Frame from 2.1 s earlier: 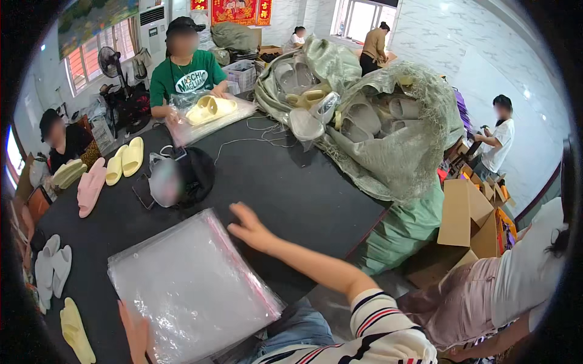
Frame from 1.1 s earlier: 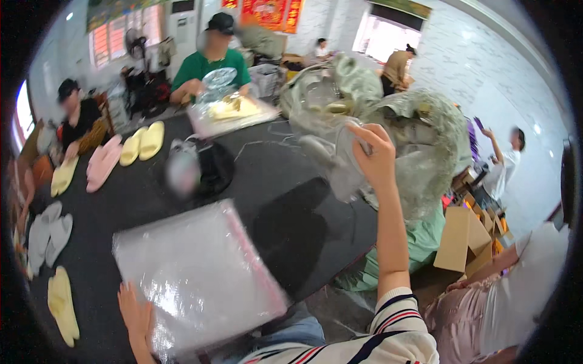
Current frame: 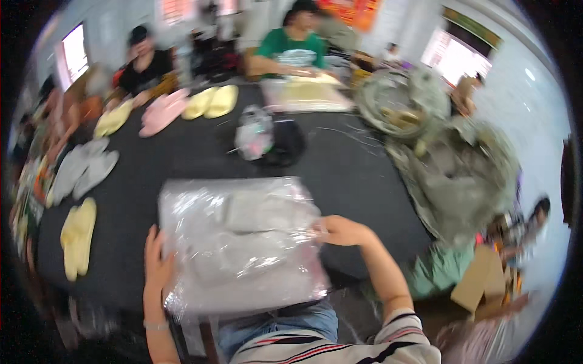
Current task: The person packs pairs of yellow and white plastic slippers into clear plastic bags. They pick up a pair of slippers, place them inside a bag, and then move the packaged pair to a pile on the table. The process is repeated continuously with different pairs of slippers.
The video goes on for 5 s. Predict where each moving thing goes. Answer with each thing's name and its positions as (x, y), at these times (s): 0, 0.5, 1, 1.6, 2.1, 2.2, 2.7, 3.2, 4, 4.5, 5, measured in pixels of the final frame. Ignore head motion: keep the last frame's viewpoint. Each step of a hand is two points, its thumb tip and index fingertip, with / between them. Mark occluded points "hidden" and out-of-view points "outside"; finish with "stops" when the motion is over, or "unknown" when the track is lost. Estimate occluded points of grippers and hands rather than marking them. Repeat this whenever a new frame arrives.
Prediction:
stack of clear plastic bags: (241, 255) (241, 255) (241, 255) (241, 255) (241, 255) (234, 244) stops
pair of grey-white slippers: (255, 232) (252, 226) (239, 221) (355, 215) stops
clear plastic bag: (253, 235) (255, 227) (248, 227) (241, 244) (241, 245) (241, 244) (237, 246) (235, 246) (236, 245) (243, 243) (243, 243)
left hand: (170, 253)/(162, 231) (178, 233)/(172, 213) (186, 234)/(178, 213) (195, 256)/(186, 225) (194, 258)/(176, 233) (194, 259)/(174, 233) (169, 207)/(166, 203) (168, 214)/(158, 200) (166, 202)/(160, 193) (223, 273)/(215, 245) (228, 272)/(220, 245)
right hand: (311, 237)/(310, 235) (238, 240)/(234, 225) (205, 238)/(202, 222) (351, 215)/(354, 210) (289, 296)/(273, 268) (295, 293)/(281, 264) (309, 286)/(302, 279) (310, 293)/(304, 287) (251, 247)/(246, 215) (288, 223)/(287, 196) (354, 211)/(362, 208)

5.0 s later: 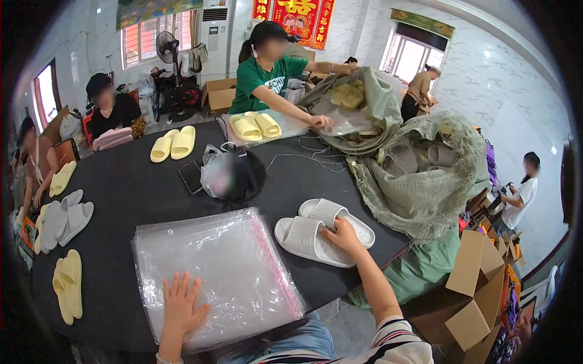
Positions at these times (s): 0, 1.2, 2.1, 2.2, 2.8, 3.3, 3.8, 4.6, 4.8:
pair of grey-white slippers: (323, 233) (215, 269) (212, 271) (211, 273) (105, 229) (104, 190) stops
pair of yellow slippers: hidden hidden (303, 173) (303, 173) (303, 173) (303, 173) (303, 173) (306, 198) (279, 197)
clear plastic bag: hidden hidden (306, 170) (306, 170) (306, 170) (306, 170) (306, 170) (303, 198) (273, 190)
left hand: (210, 307)/(197, 282) (218, 285)/(209, 274) (215, 294)/(211, 283) (206, 296)/(204, 291) (80, 169)/(78, 177) (170, 222)/(162, 192) (148, 288)/(127, 266) (150, 284)/(136, 264) (149, 285)/(146, 270)
right hand: (321, 230)/(329, 226) (242, 239)/(240, 237) (243, 247)/(240, 246) (241, 248)/(238, 246) (244, 251)/(240, 249) (244, 251)/(239, 247) (247, 229)/(251, 214) (300, 175)/(305, 171) (281, 144)/(273, 142)

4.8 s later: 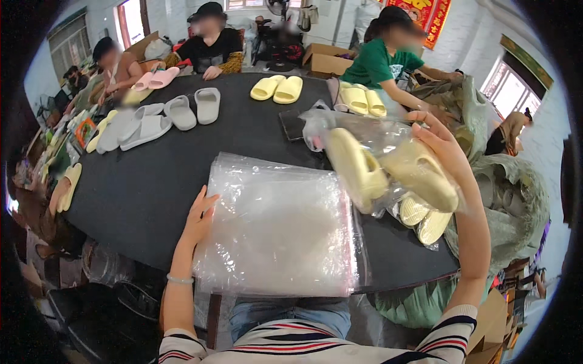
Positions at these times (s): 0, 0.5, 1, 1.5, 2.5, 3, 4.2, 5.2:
pair of yellow slippers: (392, 173) (269, 247) (265, 247) (275, 243) (353, 241) (315, 233) (293, 224) (173, 201)
clear plastic bag: (390, 164) (282, 240) (271, 242) (279, 247) (303, 237) (280, 233) (273, 228) (273, 228)
left hand: (212, 210)/(216, 194) (218, 211)/(214, 189) (204, 226)/(203, 207) (210, 226)/(211, 213) (214, 229)/(206, 207) (252, 241)/(243, 217) (242, 240)/(232, 216) (160, 204)/(158, 189)
right hand: (417, 125)/(407, 120) (347, 201)/(345, 188) (304, 239)/(300, 217) (334, 260)/(325, 239) (360, 246)/(356, 232) (325, 237)/(317, 223) (344, 201)/(340, 191) (333, 216)/(326, 211)

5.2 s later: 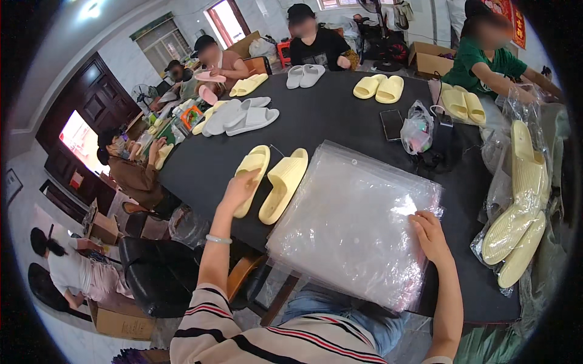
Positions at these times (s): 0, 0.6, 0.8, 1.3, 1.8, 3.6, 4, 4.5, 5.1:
pair of yellow slippers: (270, 183) (263, 179) (231, 168) (201, 164) stops
pair of yellow slippers: (513, 244) (513, 244) (513, 244) (513, 244) (513, 244) (350, 208) (360, 213) (356, 229) (377, 230)
clear plastic bag: (510, 244) (510, 244) (510, 244) (510, 244) (510, 244) (351, 218) (358, 223) (359, 231) (365, 227)
left hand: (257, 184)/(258, 171) (276, 206)/(274, 190) (236, 190)/(230, 178) (249, 181)/(243, 174) (247, 182)/(240, 175) (269, 197)/(276, 190) (292, 208)/(285, 187) (315, 212)/(311, 190) (315, 211)/(314, 191)
right hand: (417, 225)/(413, 219) (419, 228)/(416, 219) (419, 228)/(415, 219) (414, 231)/(413, 219) (479, 270)/(501, 245) (415, 231)/(411, 219) (444, 224)/(446, 208) (401, 267)/(390, 234) (377, 231)/(372, 216)

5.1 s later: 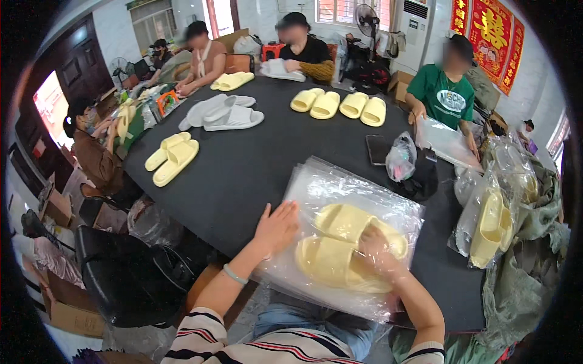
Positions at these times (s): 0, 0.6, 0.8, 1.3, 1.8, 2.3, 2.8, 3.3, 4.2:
pair of yellow slippers: (351, 248) (446, 245) (343, 235) (332, 239) (327, 234) (222, 180) (224, 182) (220, 172) (181, 162)
left hand: (294, 225)/(293, 205) (298, 230)/(293, 205) (293, 227)/(292, 207) (271, 221)/(270, 205) (336, 241)/(324, 226) (216, 198)/(217, 185) (216, 214)/(205, 187) (225, 199)/(207, 188) (194, 178)/(195, 175)
right hand: (354, 249)/(350, 235) (452, 253)/(451, 237) (365, 242)/(371, 230) (369, 262)/(374, 250) (379, 257)/(383, 242) (378, 255)/(381, 239) (379, 257)/(380, 242) (379, 257)/(378, 244) (384, 254)/(389, 237)

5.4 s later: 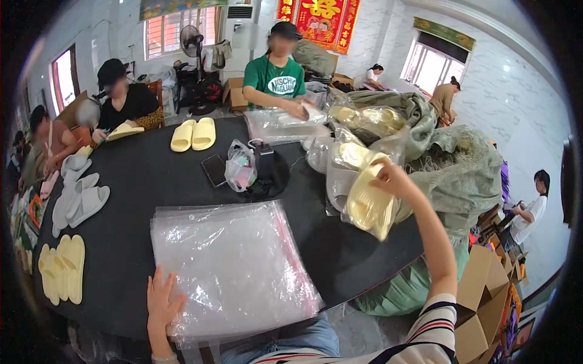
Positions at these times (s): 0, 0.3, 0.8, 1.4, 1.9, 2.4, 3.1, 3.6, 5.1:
pair of yellow slippers: (372, 197) (329, 226) (216, 263) (230, 263) (227, 264) (220, 265) (349, 221) (266, 233) (210, 268)
clear plastic bag: (369, 193) (331, 226) (232, 255) (239, 263) (240, 269) (240, 267) (242, 273) (229, 275) (226, 272)
left hand: (184, 299)/(171, 274) (187, 298)/(172, 274) (185, 297)/(175, 274) (184, 294)/(173, 272) (196, 273)/(182, 254) (183, 269)/(173, 257) (173, 272)/(172, 266) (177, 280)/(166, 258) (223, 275)/(202, 257)
right hand: (372, 183)/(374, 168) (337, 160)/(329, 147) (275, 206)/(269, 198) (323, 252)/(307, 248) (296, 266)/(273, 260) (226, 271)/(210, 258) (354, 214)/(350, 207) (283, 236)/(273, 220) (256, 266)/(246, 244)

